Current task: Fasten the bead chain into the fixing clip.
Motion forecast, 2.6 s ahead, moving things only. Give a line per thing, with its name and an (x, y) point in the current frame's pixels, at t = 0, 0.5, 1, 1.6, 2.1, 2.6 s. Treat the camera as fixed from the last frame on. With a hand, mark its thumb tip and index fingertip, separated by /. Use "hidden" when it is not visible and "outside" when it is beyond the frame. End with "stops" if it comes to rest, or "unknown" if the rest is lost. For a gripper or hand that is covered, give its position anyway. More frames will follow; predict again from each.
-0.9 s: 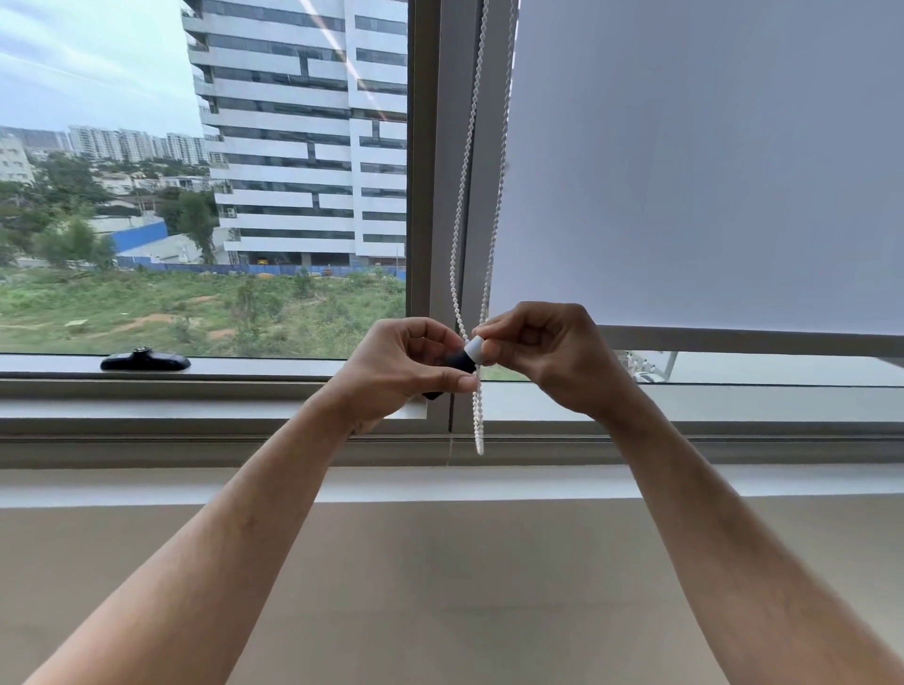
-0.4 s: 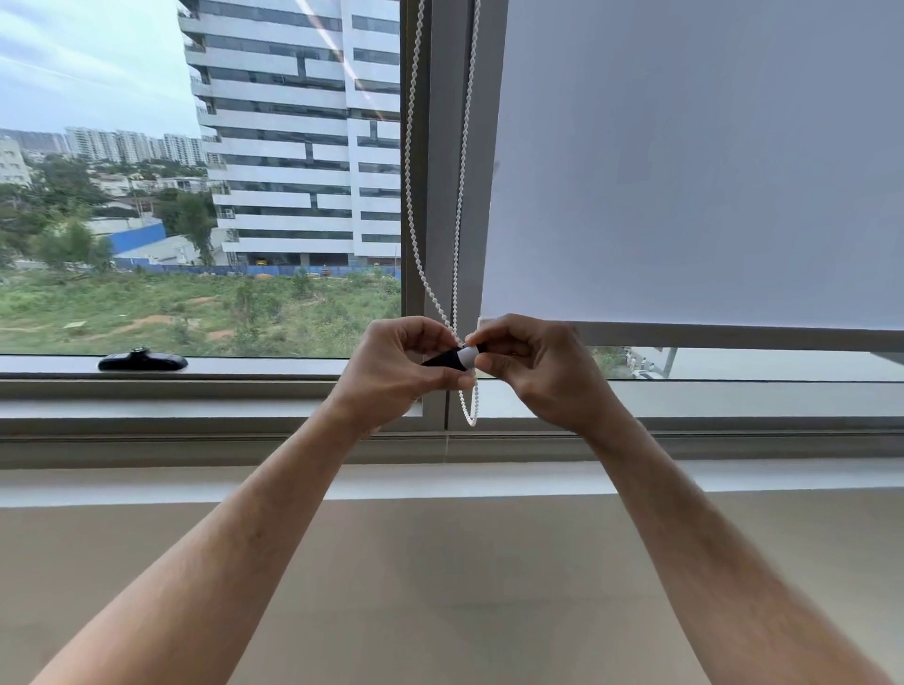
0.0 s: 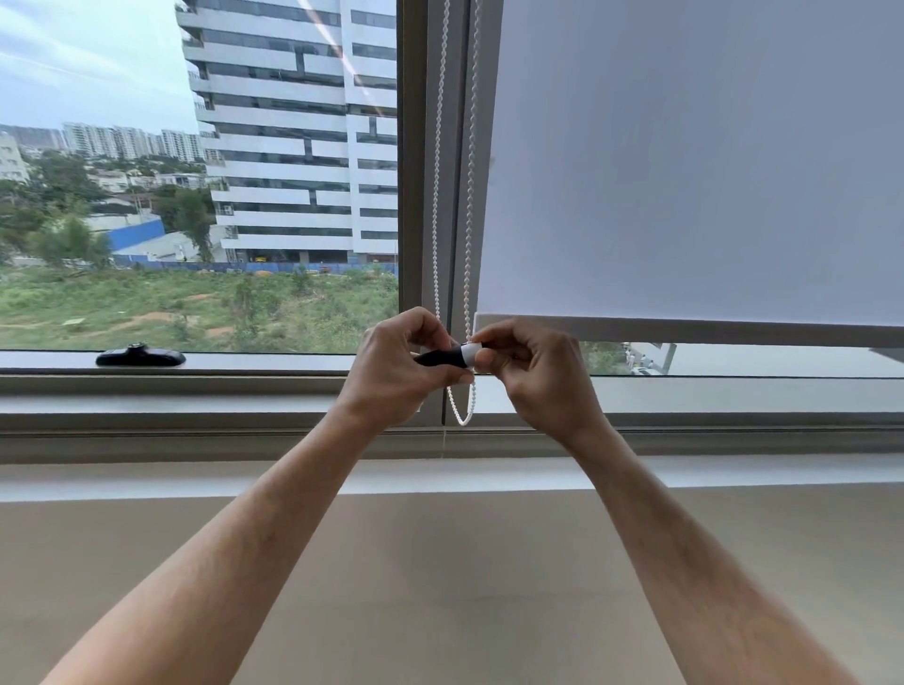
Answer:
white bead chain loop: (468, 254) (471, 256) (461, 256) (464, 267) (460, 282) (462, 285)
black and white fixing clip: (449, 357) (447, 357) (456, 366) (450, 413) (459, 456) (454, 481)
left hand: (471, 379)/(446, 351) (470, 373)/(443, 358) (471, 388)/(460, 353) (467, 437)/(455, 400) (478, 478)/(459, 448) (475, 486)/(451, 472)
right hand: (475, 353)/(471, 341) (470, 347)/(473, 343) (481, 350)/(471, 344) (454, 411)/(453, 387) (466, 446)/(467, 419) (458, 462)/(467, 433)

